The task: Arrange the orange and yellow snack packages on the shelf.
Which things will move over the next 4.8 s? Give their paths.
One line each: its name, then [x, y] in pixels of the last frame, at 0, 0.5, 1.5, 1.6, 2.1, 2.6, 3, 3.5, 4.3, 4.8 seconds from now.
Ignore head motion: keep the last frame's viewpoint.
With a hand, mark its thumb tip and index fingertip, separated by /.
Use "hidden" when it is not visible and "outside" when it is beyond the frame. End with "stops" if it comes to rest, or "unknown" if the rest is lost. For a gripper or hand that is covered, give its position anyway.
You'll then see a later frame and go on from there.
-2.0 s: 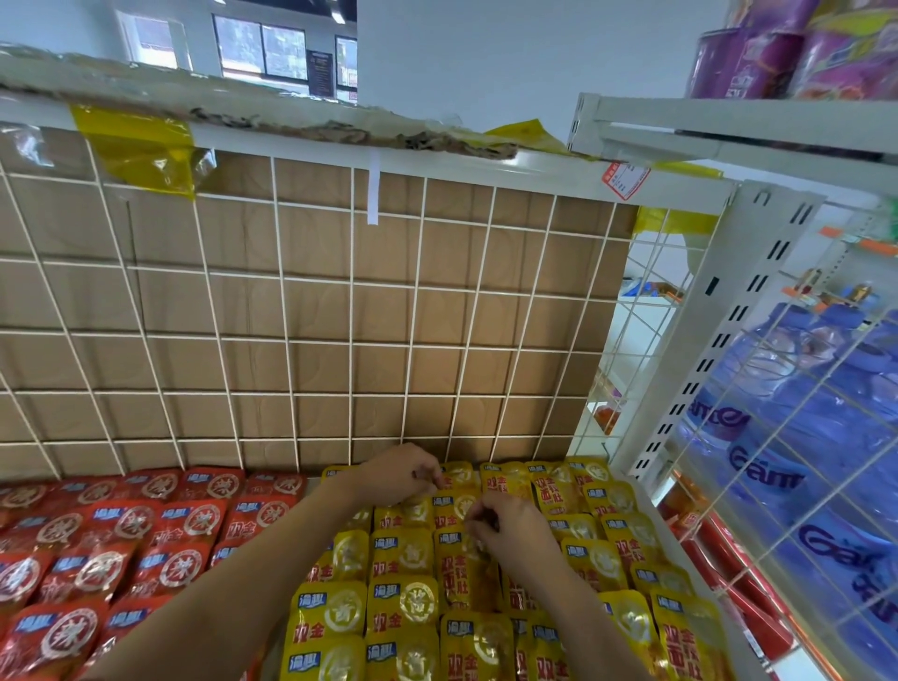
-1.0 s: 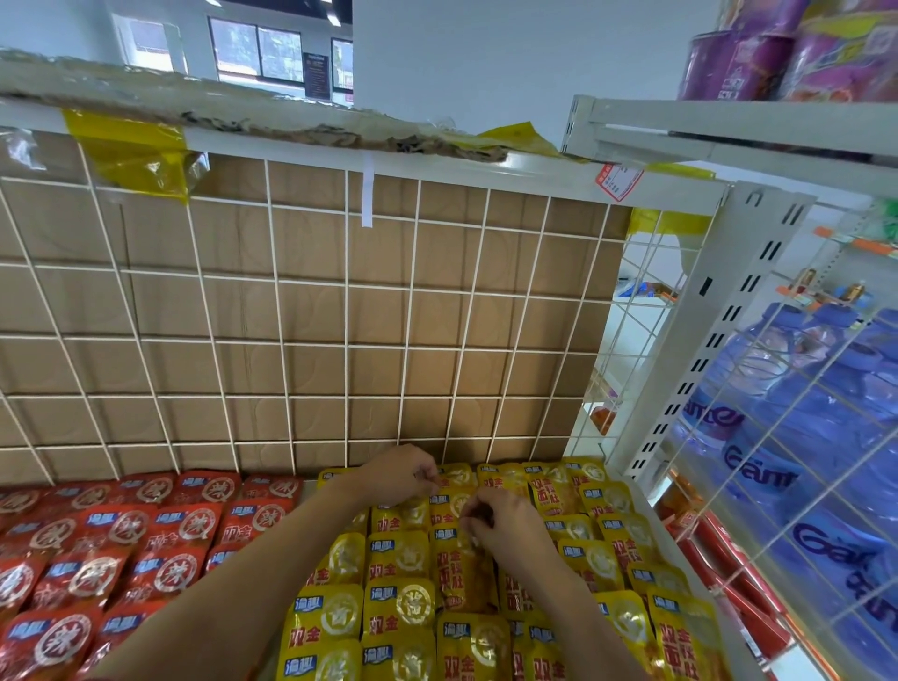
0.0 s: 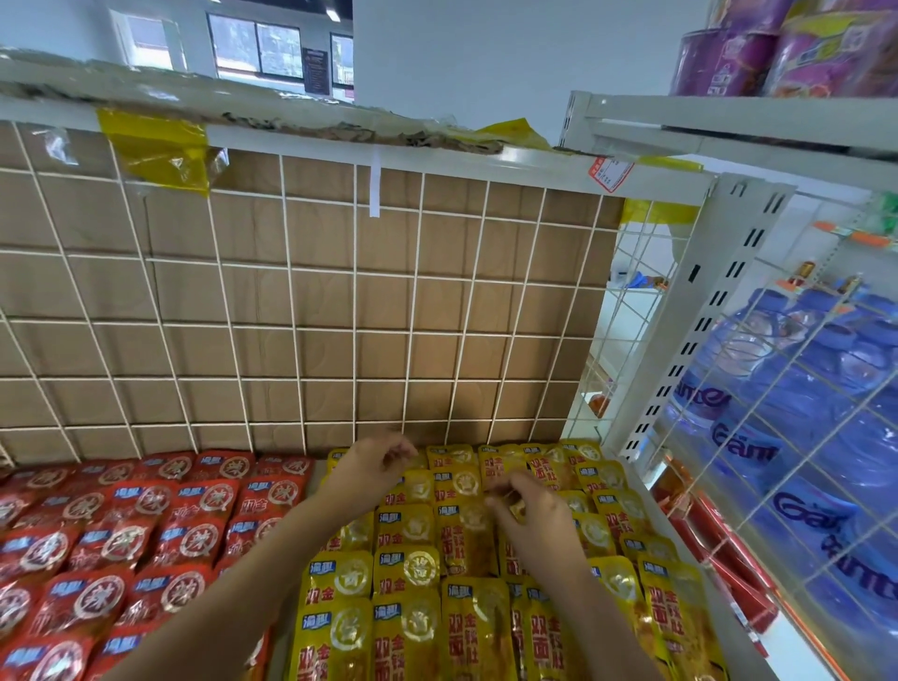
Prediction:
yellow snack packet: [476, 629] [476, 629] [472, 630] [470, 635] outside stops
yellow KONCHEW snack packet: [624, 607] [624, 607] [624, 607] [624, 607] [616, 641] [612, 631] [620, 636] [506, 655] [484, 676] [486, 677]
left hand: [406, 452]/[416, 451] [403, 512]/[414, 506] [447, 679]/[433, 596] [449, 677]/[430, 607] [507, 652]/[510, 584] [533, 680]/[543, 586] [490, 632]/[498, 553] [494, 583]/[497, 533] [472, 613]/[435, 570] [486, 668]/[446, 586]
right hand: [485, 494]/[485, 485] [472, 584]/[480, 555] [474, 538]/[476, 533] [480, 529]/[481, 522] [578, 596]/[579, 575] [588, 613]/[604, 546] [647, 564]/[635, 552] [516, 566]/[506, 559] [474, 574]/[472, 572] [488, 546]/[483, 537]

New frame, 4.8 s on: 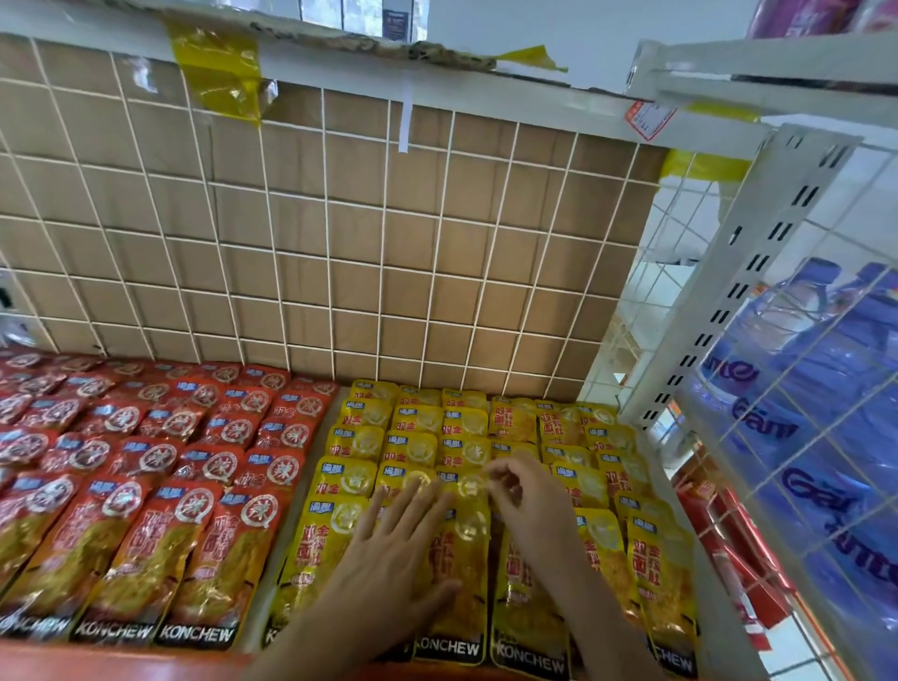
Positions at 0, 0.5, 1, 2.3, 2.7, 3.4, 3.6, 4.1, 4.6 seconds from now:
left hand: [461, 573]/[439, 506] [480, 611]/[455, 528] [479, 612]/[457, 530] [480, 638]/[485, 561] [455, 590]/[451, 523] [451, 584]/[442, 522] [450, 584]/[439, 529] [450, 584]/[441, 526] [450, 583]/[442, 516]
right hand: [481, 475]/[477, 467] [464, 471]/[472, 473] [467, 471]/[472, 471] [467, 472]/[470, 468] [464, 450]/[461, 451] [424, 465]/[424, 467] [421, 463]/[423, 468] [423, 463]/[421, 469] [428, 459]/[426, 467]

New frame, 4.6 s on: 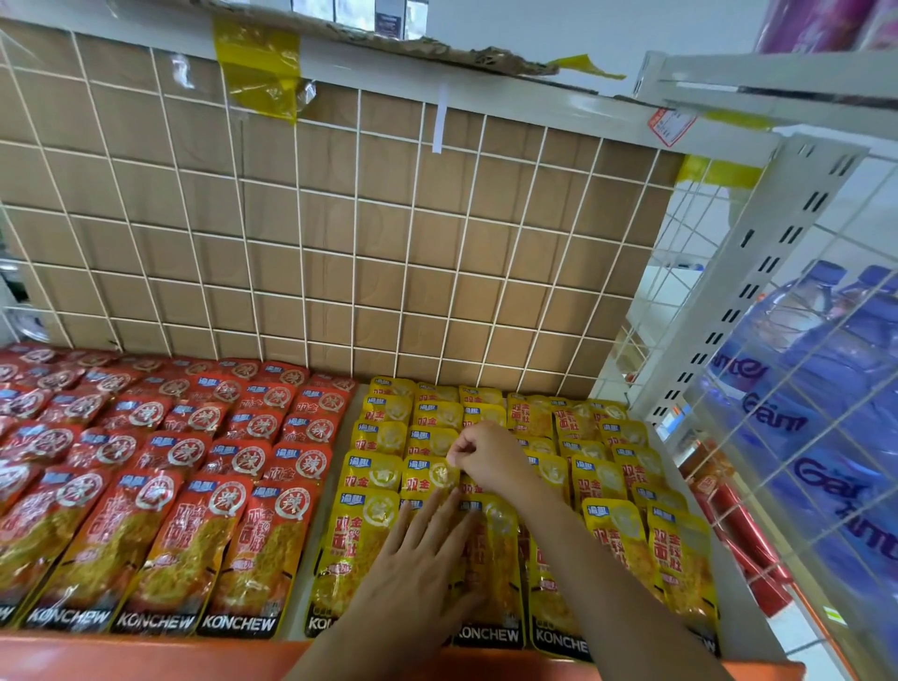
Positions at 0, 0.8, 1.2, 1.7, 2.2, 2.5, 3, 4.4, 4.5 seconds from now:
yellow KONCHEW snack packet: [556, 590] [556, 590] [564, 582] [563, 583] [561, 586] [562, 587] [654, 561] [639, 510] [639, 510]
left hand: [483, 572]/[468, 509] [499, 586]/[495, 529] [511, 595]/[493, 528] [511, 613]/[498, 537] [511, 609]/[499, 535] [513, 605]/[499, 534] [522, 522]/[521, 471] [535, 421]/[546, 403] [534, 416]/[543, 399]
right hand: [450, 454]/[449, 461] [527, 456]/[526, 460] [530, 541]/[547, 488] [533, 522]/[553, 503] [521, 545]/[554, 497] [523, 540]/[560, 501] [632, 485]/[635, 488] [535, 450]/[541, 439] [539, 449]/[542, 438]

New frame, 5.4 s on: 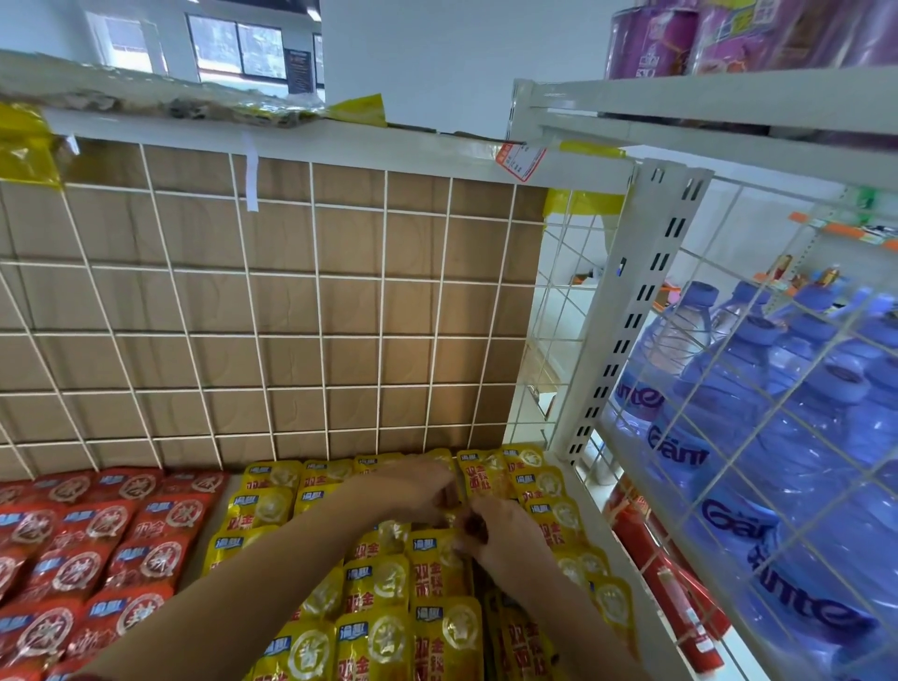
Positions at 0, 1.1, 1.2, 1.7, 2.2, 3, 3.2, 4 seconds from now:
left hand: [450, 514]/[454, 495] [441, 489]/[442, 475] [441, 490]/[440, 476] [438, 480]/[440, 469] [390, 466]/[399, 468] [404, 471]/[404, 473] [405, 471]/[404, 475] [452, 569]/[453, 546]
right hand: [448, 528]/[452, 515] [458, 518]/[458, 504] [456, 517]/[456, 505] [453, 511]/[453, 498] [452, 511]/[452, 501] [452, 513]/[452, 503] [454, 514]/[452, 506] [513, 561]/[517, 549]

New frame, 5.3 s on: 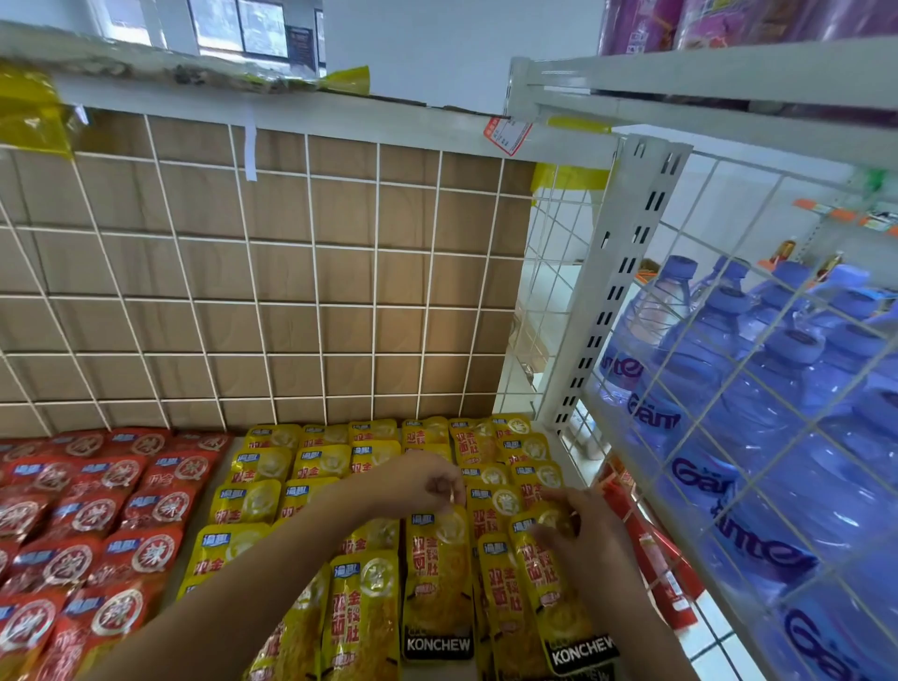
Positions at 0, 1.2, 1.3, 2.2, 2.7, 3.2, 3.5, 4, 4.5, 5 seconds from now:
yellow KONCHEW snack packet: [561, 590] [443, 623] [444, 624] [438, 615] stops
yellow snack packet: [438, 579] [428, 524] stops
left hand: [454, 505]/[462, 501] [420, 499]/[435, 496] [421, 498]/[436, 495] [392, 629]/[369, 543] [404, 614]/[384, 552] [467, 566]/[451, 498] [454, 558]/[437, 546] [453, 564]/[436, 547] [444, 544]/[425, 468] [445, 539]/[420, 463]
right hand: [526, 526]/[534, 488] [432, 535]/[438, 524] [434, 533]/[436, 525] [431, 572]/[449, 530] [433, 562]/[447, 509] [465, 490]/[459, 455] [437, 472]/[442, 466] [445, 465]/[448, 470] [441, 464]/[444, 466] [439, 464]/[441, 466]

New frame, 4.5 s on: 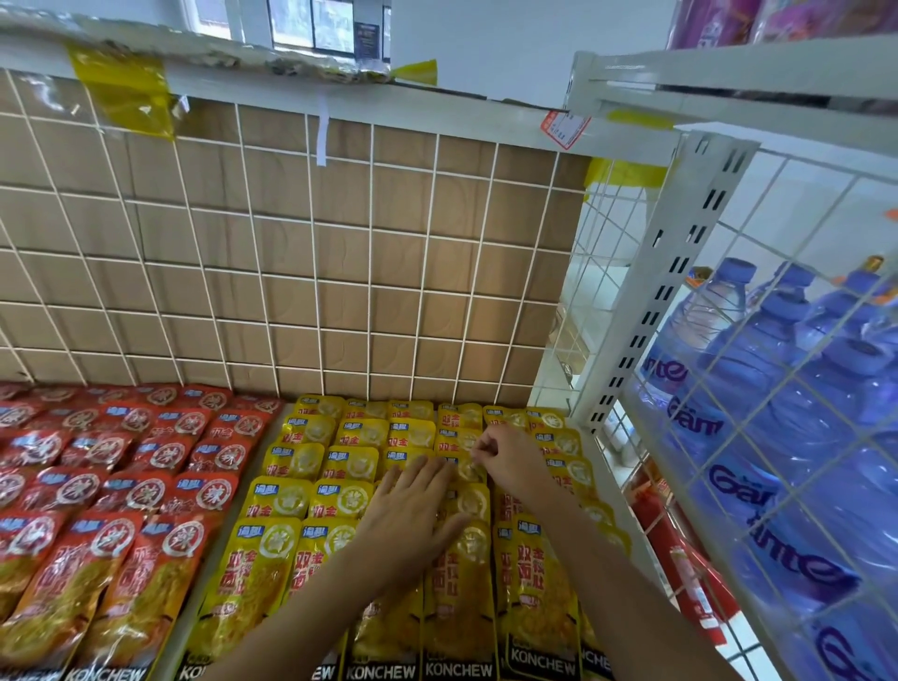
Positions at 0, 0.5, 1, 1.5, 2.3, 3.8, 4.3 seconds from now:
left hand: [471, 517]/[457, 449] [472, 512]/[453, 444] [439, 447]/[418, 405] [428, 430]/[410, 397] [509, 454]/[516, 430] [506, 423]/[511, 425] [503, 420]/[509, 425]
right hand: [472, 448]/[475, 450] [470, 448]/[472, 450] [473, 436]/[477, 428] [466, 449]/[473, 416] [549, 466]/[542, 449] [531, 456]/[529, 454] [531, 450]/[527, 449]

